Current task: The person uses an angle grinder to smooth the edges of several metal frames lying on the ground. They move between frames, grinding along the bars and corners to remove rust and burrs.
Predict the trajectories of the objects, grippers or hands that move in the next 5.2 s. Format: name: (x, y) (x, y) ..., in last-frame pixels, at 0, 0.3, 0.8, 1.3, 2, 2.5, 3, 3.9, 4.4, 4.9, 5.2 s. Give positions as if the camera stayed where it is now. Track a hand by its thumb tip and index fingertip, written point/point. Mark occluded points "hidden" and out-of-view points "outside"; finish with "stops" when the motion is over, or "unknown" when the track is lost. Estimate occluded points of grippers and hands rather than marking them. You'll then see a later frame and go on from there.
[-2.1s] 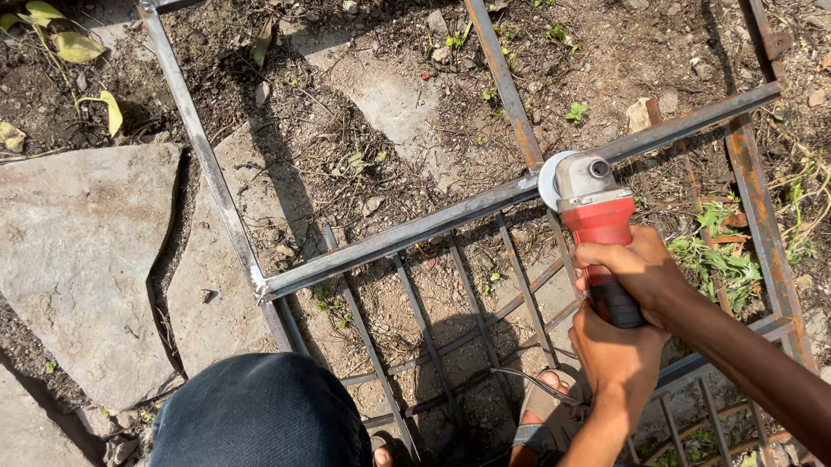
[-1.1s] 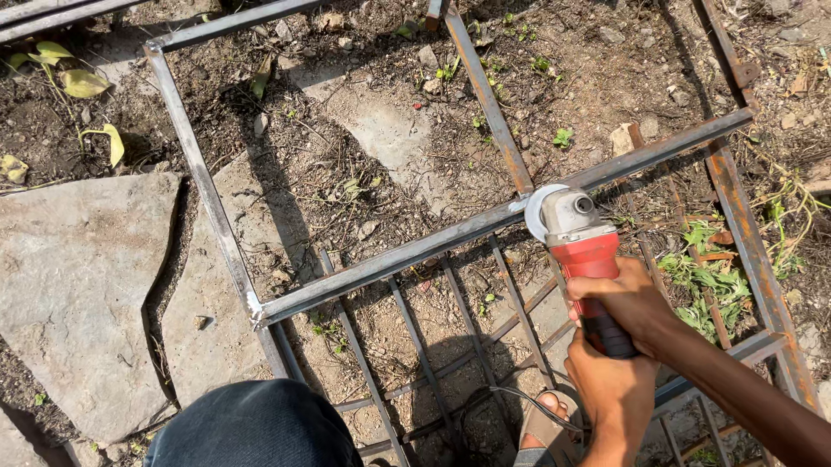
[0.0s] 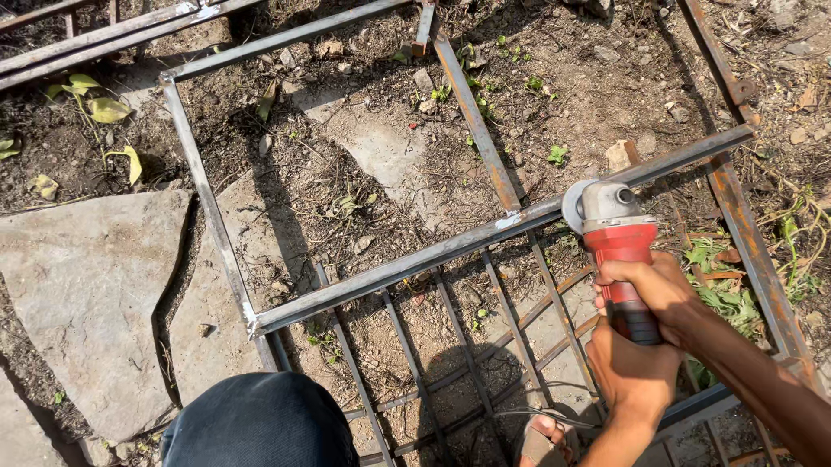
red angle grinder: (621, 252) (522, 287) (541, 227) (537, 231) (573, 226) outside outside (786, 201) (779, 195) (793, 201) (773, 195)
left hand: (677, 321)/(640, 324) (595, 340)/(559, 332) (605, 289)/(581, 291) (604, 302)/(576, 301) (632, 309)/(599, 298) outside/(784, 358) outside outside/(810, 256) outside/(798, 255) outside/(802, 254) (825, 260)/(791, 250)
right hand: (601, 272)/(601, 273) (512, 313)/(515, 311) (526, 252)/(530, 250) (525, 257)/(529, 255) (558, 250)/(561, 250) (827, 323)/(797, 308) outside/(816, 239) (764, 222)/(761, 222) (759, 212)/(751, 218) (769, 222)/(761, 224) (754, 214)/(746, 217)

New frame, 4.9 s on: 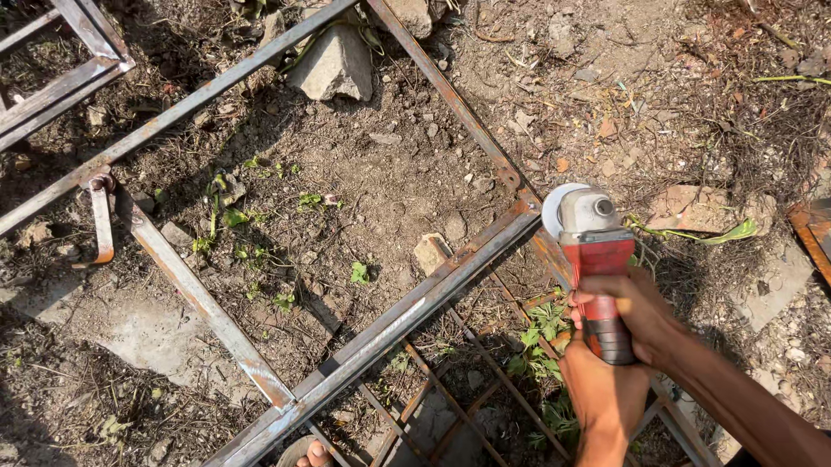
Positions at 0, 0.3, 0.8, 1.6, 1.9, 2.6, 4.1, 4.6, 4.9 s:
red angle grinder: (599, 266) (578, 263) (590, 261) (588, 254) (584, 263) (584, 254) (582, 269) (562, 264) (561, 267)
left hand: (647, 352)/(615, 328) (632, 340)/(604, 325) (634, 353)/(607, 335) (627, 337)/(608, 336) (620, 341)/(603, 337) (619, 348)/(604, 328) (621, 350)/(596, 332) (606, 340)/(579, 327) (607, 340)/(583, 328)
right hand: (582, 293)/(579, 290) (565, 290)/(563, 287) (572, 293)/(567, 286) (565, 284)/(567, 278) (568, 289)/(570, 282) (559, 280)/(560, 271) (564, 294)/(568, 297) (550, 294)/(554, 295) (552, 296)/(555, 297)

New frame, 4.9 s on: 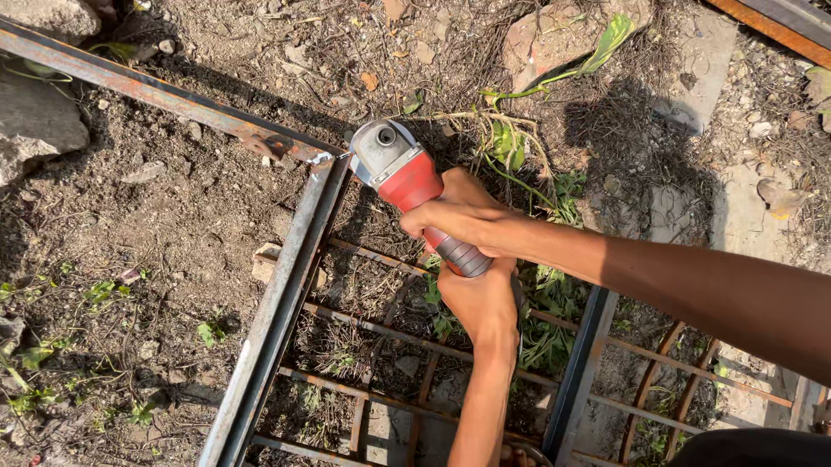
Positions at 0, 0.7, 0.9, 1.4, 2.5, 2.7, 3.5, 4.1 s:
red angle grinder: (414, 189) (410, 187) (407, 183) (409, 187) (414, 200) (414, 200) (452, 174) (277, 88)
left hand: (509, 240)/(483, 240) (501, 240)/(476, 241) (502, 243)/(476, 240) (501, 249)/(480, 247) (504, 252)/(479, 254) (503, 252)/(479, 256) (533, 255)/(508, 251) (377, 265)/(294, 191)
right hand: (415, 230)/(425, 227) (409, 228)/(418, 223) (407, 225)/(418, 222) (408, 228)/(419, 223) (411, 236)/(415, 232) (410, 238)/(415, 232) (445, 217)/(447, 207) (308, 178)/(312, 159)

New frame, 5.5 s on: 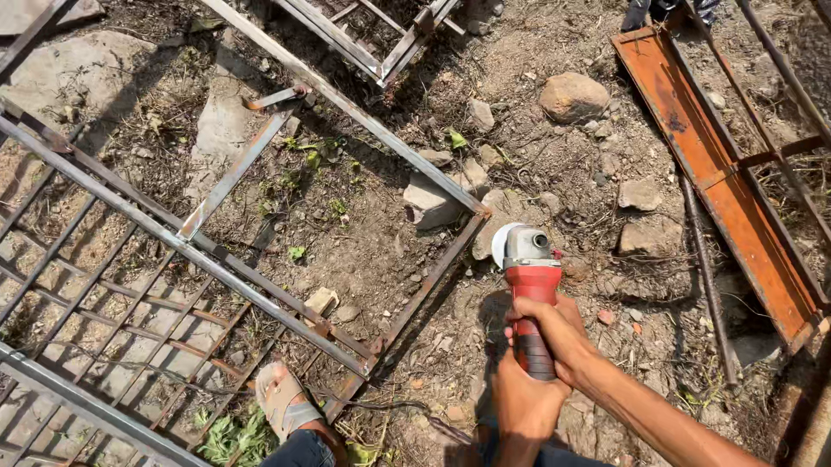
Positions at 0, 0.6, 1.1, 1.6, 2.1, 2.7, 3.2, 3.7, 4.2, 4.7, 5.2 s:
red angle grinder: (532, 291) (529, 229) (521, 237) (517, 236) (522, 235) (515, 238) (517, 235) (517, 233) (517, 233) stops
left hand: (574, 378)/(548, 359) (543, 286)/(525, 276) (553, 300)/(540, 294) (552, 296)/(542, 289) (552, 299)/(542, 294) (550, 296)/(538, 292) (548, 300)/(539, 295) (548, 298)/(536, 294) (549, 295)/(537, 293) (545, 294)/(536, 292) (547, 288)/(533, 287)
right hand: (518, 311)/(519, 310) (521, 248)/(522, 241) (507, 259)/(511, 255) (506, 254)/(511, 252) (508, 254)/(513, 251) (504, 257)/(508, 252) (504, 255)/(507, 252) stops

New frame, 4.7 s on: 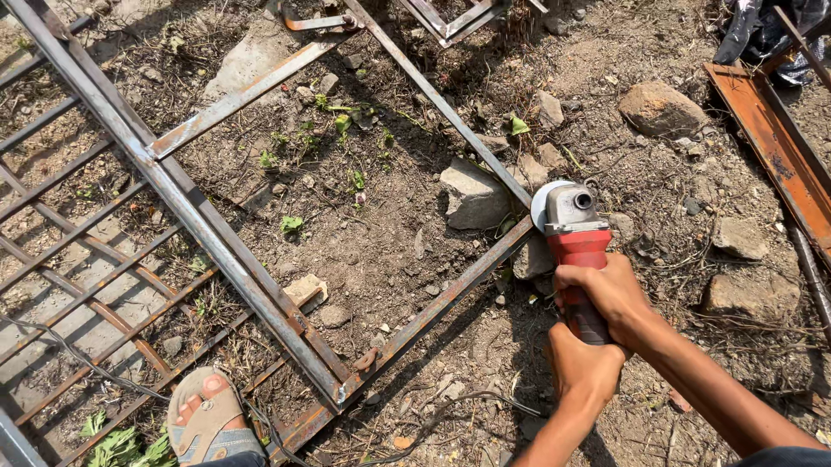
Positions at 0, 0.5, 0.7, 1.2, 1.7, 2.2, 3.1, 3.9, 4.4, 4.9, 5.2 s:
red angle grinder: (579, 254) (575, 251) (579, 246) (612, 248) (638, 94) outside (416, 43) (411, 34) (419, 46) stops
left hand: (615, 343)/(600, 340) (620, 333)/(598, 330) (618, 332)/(594, 328) (621, 290)/(591, 294) (667, 222)/(622, 194) (531, 229)/(504, 221) (483, 211)/(480, 222) (474, 206)/(472, 214) stops
right hand: (561, 275)/(565, 279) (561, 273)/(564, 275) (562, 270)/(565, 271) (594, 261)/(596, 264) (599, 138)/(603, 123) (428, 32)/(434, 14) (405, 64)/(408, 51) (395, 58)/(398, 51) (406, 65)/(410, 57) stops

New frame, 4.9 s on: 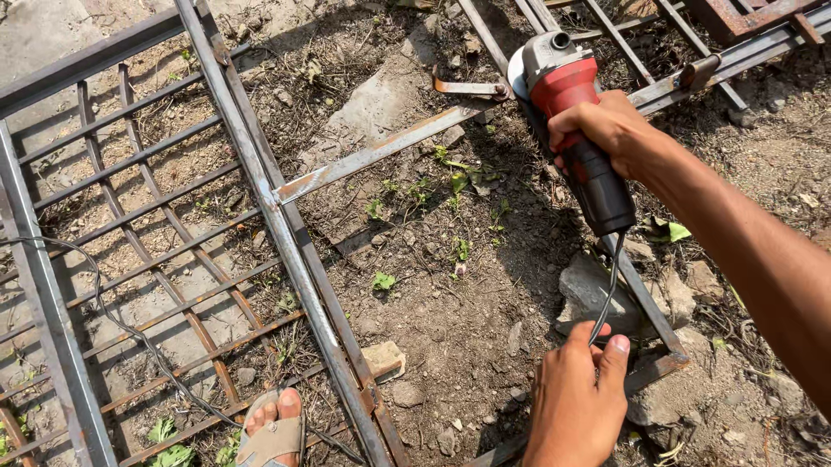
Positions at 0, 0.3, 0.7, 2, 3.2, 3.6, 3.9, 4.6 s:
red angle grinder: (573, 119) (573, 117) (577, 119) (726, 260) (335, 461) outside outside outside
left hand: (621, 339)/(605, 334) (617, 340)/(601, 335) (617, 335)/(596, 330) (519, 377)/(519, 329) outside outside outside outside
right hand: (558, 143)/(563, 130) (558, 142)/(561, 131) (555, 141)/(559, 129) (693, 156)/(694, 125) outside/(309, 461) outside outside outside

